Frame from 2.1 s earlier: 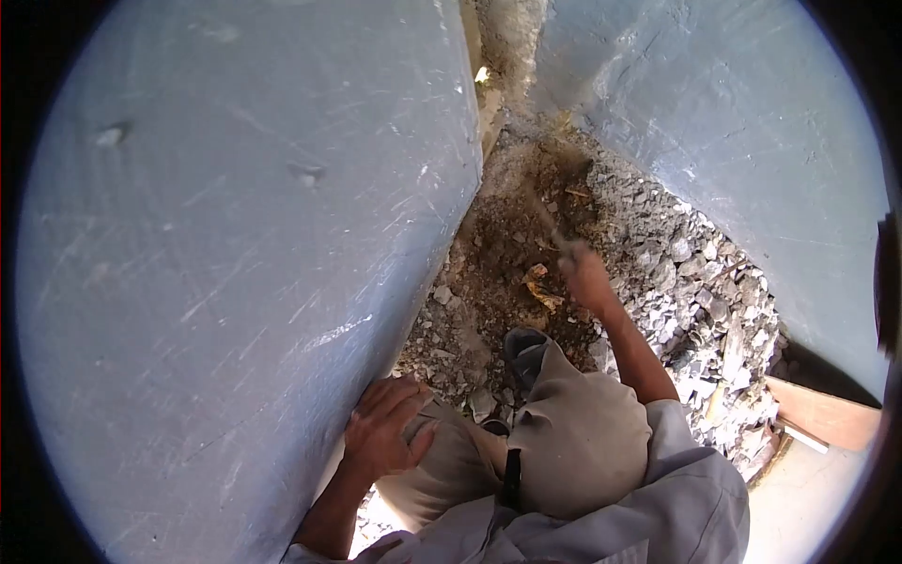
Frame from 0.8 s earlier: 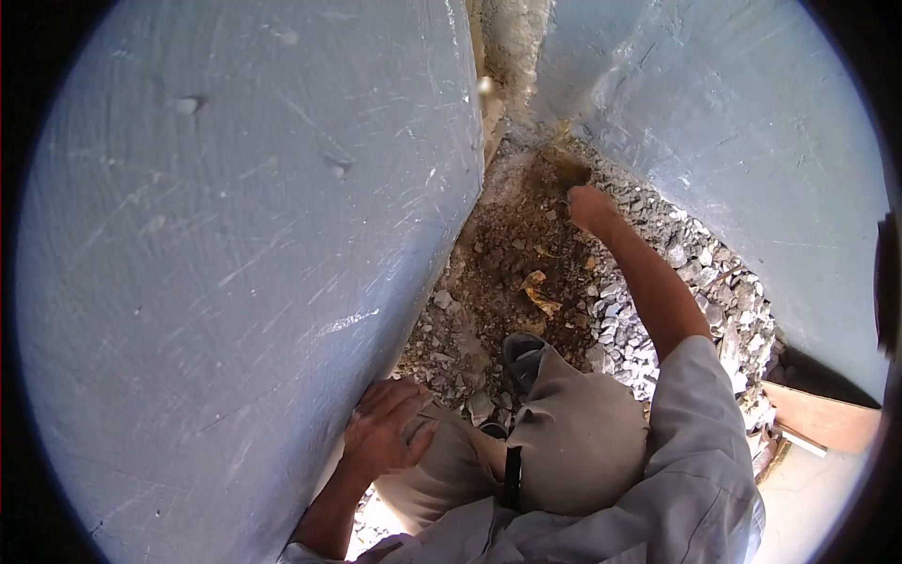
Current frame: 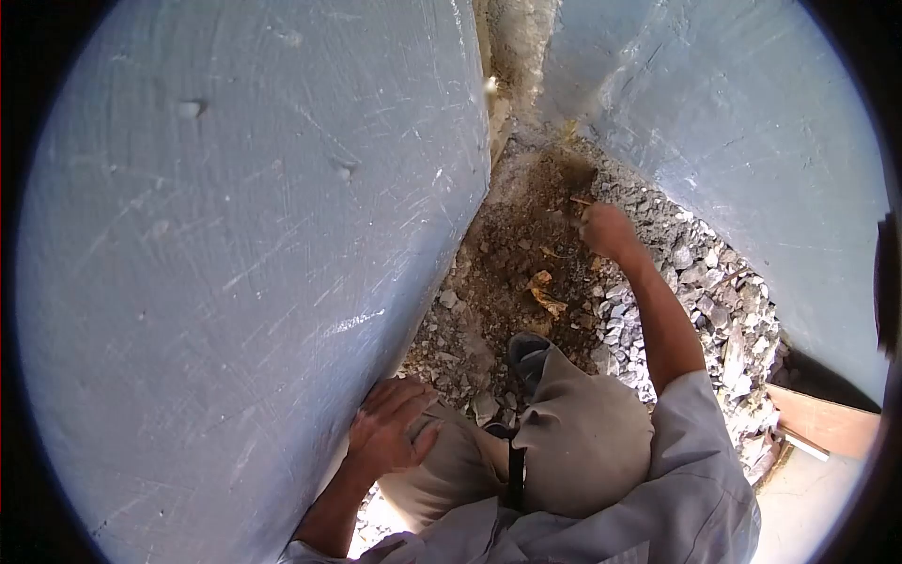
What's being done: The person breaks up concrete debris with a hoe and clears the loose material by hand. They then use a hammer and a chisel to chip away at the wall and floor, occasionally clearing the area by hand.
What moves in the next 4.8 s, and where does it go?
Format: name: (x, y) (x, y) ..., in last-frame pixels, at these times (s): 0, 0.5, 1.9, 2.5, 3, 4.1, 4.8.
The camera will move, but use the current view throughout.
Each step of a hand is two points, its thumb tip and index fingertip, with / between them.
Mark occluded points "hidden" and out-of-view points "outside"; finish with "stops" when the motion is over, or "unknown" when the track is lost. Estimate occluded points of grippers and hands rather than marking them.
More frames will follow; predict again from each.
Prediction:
steel chisel: (588, 220) (583, 204) (576, 249) (566, 213) (567, 212) (559, 267) (484, 313)
left hand: (433, 424)/(433, 395) (433, 423)/(433, 397) (434, 424)/(433, 398) (433, 424)/(433, 396) (434, 425)/(434, 397) (446, 410)/(439, 372) (498, 319)/(486, 314)
right hand: (590, 218)/(591, 214) (584, 218)/(587, 215) (580, 266)/(581, 260) (575, 236)/(580, 218) (577, 238)/(578, 224) (573, 292)/(572, 285) (490, 253)/(494, 234)

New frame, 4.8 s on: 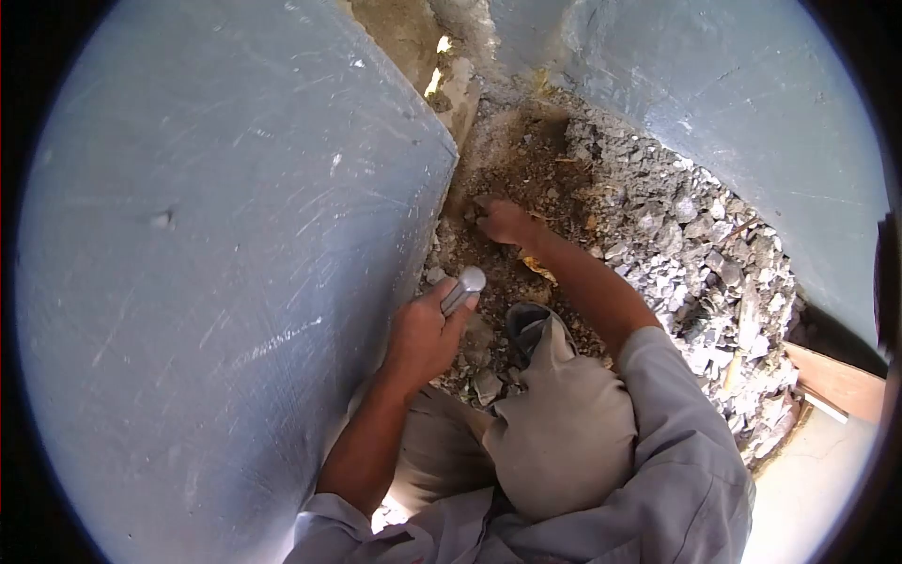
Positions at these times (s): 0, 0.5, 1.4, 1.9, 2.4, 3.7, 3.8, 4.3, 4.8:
steel chisel: (457, 296) (445, 294) (428, 294) (430, 298) (418, 297) (411, 303) (412, 300) (418, 299) (411, 307)
trowel with wooden handle: (746, 323) (746, 323) (746, 323) (746, 323) (746, 323) (767, 360) (768, 356) stops
left hand: (471, 301)/(461, 296) (462, 290)/(456, 286) (462, 294)/(460, 295) (462, 297)/(460, 296) (457, 294)/(455, 295) (456, 294)/(456, 294) (456, 292)/(457, 292) (453, 291)/(454, 295) (438, 291)/(431, 292)
right hand: (473, 223)/(476, 202) (503, 271)/(493, 239) (730, 280)/(728, 261) (751, 369)/(764, 355) (722, 385)/(735, 392) (762, 373)/(756, 376) (768, 367)/(767, 371) (735, 335)/(753, 338) (748, 313)/(761, 309)

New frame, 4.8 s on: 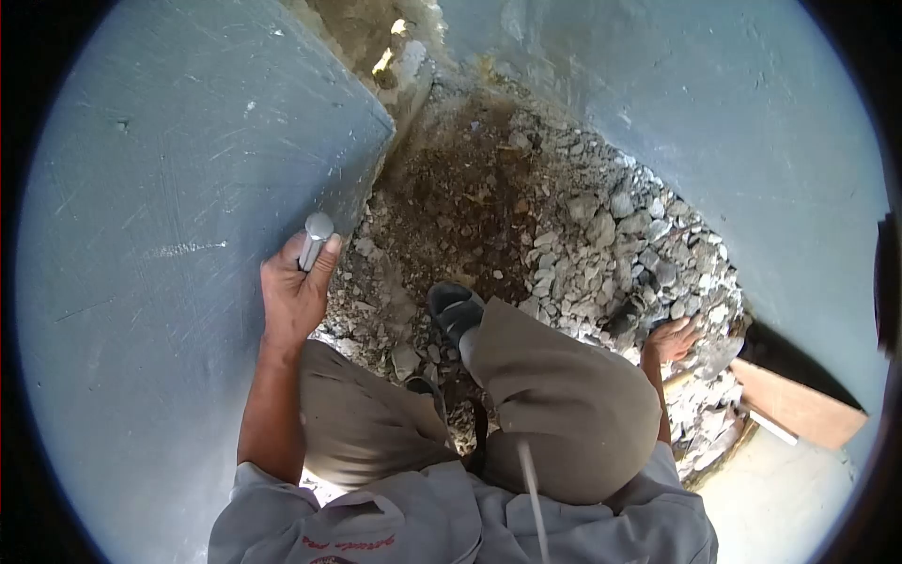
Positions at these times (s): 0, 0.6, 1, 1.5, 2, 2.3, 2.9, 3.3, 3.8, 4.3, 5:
steel chisel: (310, 250) (308, 232) (307, 232) (296, 229) (164, 278) (169, 266) (177, 262) (173, 267) (178, 277) (188, 284) (200, 290)
left hand: (334, 236)/(332, 239) (330, 225)/(333, 233) (328, 223)/(332, 228) (317, 214)/(317, 218) (193, 228)/(200, 219) (209, 222)/(216, 206) (217, 226)/(223, 200) (215, 225)/(202, 185) (216, 237)/(212, 197) (220, 245)/(220, 212) (231, 252)/(221, 213)

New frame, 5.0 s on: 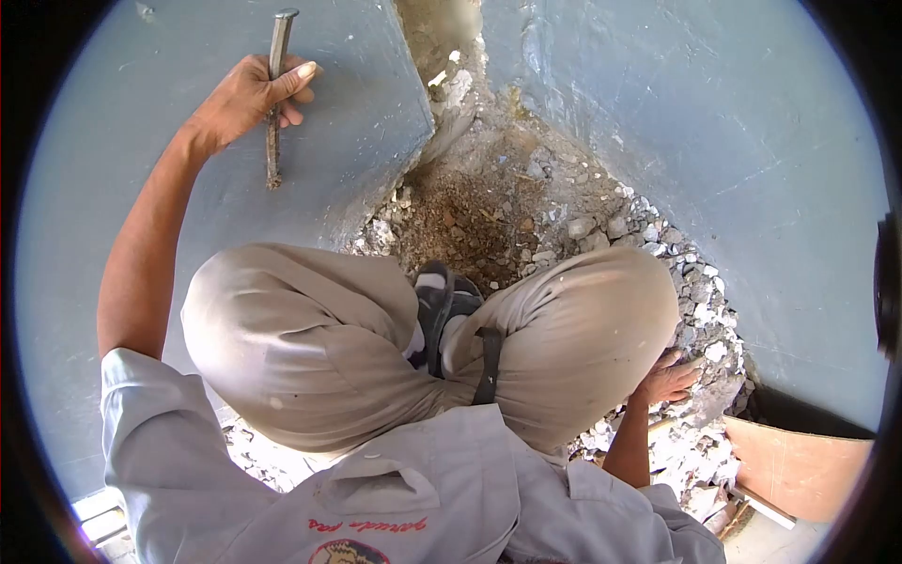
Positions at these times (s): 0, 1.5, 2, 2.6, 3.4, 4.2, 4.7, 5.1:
steel chisel: (275, 99) (263, 78) (221, 99) (237, 100) (461, 45) (468, 91) stops
claw hammer with wrapped handle: hidden hidden hidden hidden (677, 371) hidden hidden (767, 291)
left hand: (316, 67)/(309, 77) (286, 21)/(296, 55) (222, 41)/(243, 68) (250, 43)/(256, 82) (491, 41)/(478, 58) (482, 104)/(469, 107) stops
right hand: (680, 352)/(703, 360) (693, 398)/(668, 426) (572, 408)/(605, 430) (535, 458)/(548, 469) (666, 372)/(682, 370) (634, 327)/(673, 321) (642, 338)/(684, 321) (754, 331)/(802, 324)

